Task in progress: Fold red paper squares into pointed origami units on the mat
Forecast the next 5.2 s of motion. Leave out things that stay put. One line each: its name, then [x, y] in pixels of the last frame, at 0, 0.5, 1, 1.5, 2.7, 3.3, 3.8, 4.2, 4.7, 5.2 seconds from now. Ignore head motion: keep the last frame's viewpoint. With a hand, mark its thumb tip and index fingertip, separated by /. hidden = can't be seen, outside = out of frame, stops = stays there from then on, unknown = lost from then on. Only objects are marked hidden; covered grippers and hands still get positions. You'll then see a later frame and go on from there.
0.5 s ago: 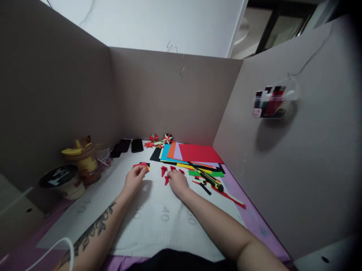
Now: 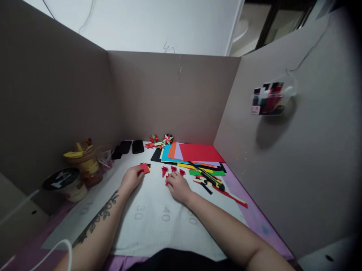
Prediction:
red paper square: [144, 168] [143, 168] [143, 168] [143, 163] [161, 182] [164, 182] [163, 182] [159, 183] [163, 186] [161, 181]
red paper square: hidden hidden hidden hidden [160, 183] [159, 187] [138, 169] stops
left hand: [143, 172]/[144, 172] [144, 172]/[144, 172] [144, 172]/[143, 171] [141, 166]/[142, 164] [157, 177]/[157, 176] [158, 178]/[158, 176] [145, 169]/[144, 165] [158, 180]/[158, 175] [161, 183]/[160, 180] [162, 182]/[160, 179]
right hand: [169, 183]/[166, 183] [166, 189]/[162, 189] [166, 189]/[162, 190] [167, 188]/[162, 187] [167, 179]/[167, 182] [173, 179]/[170, 178] [174, 179]/[170, 178] [171, 183]/[164, 182] [170, 179]/[168, 179] [168, 181]/[168, 182]

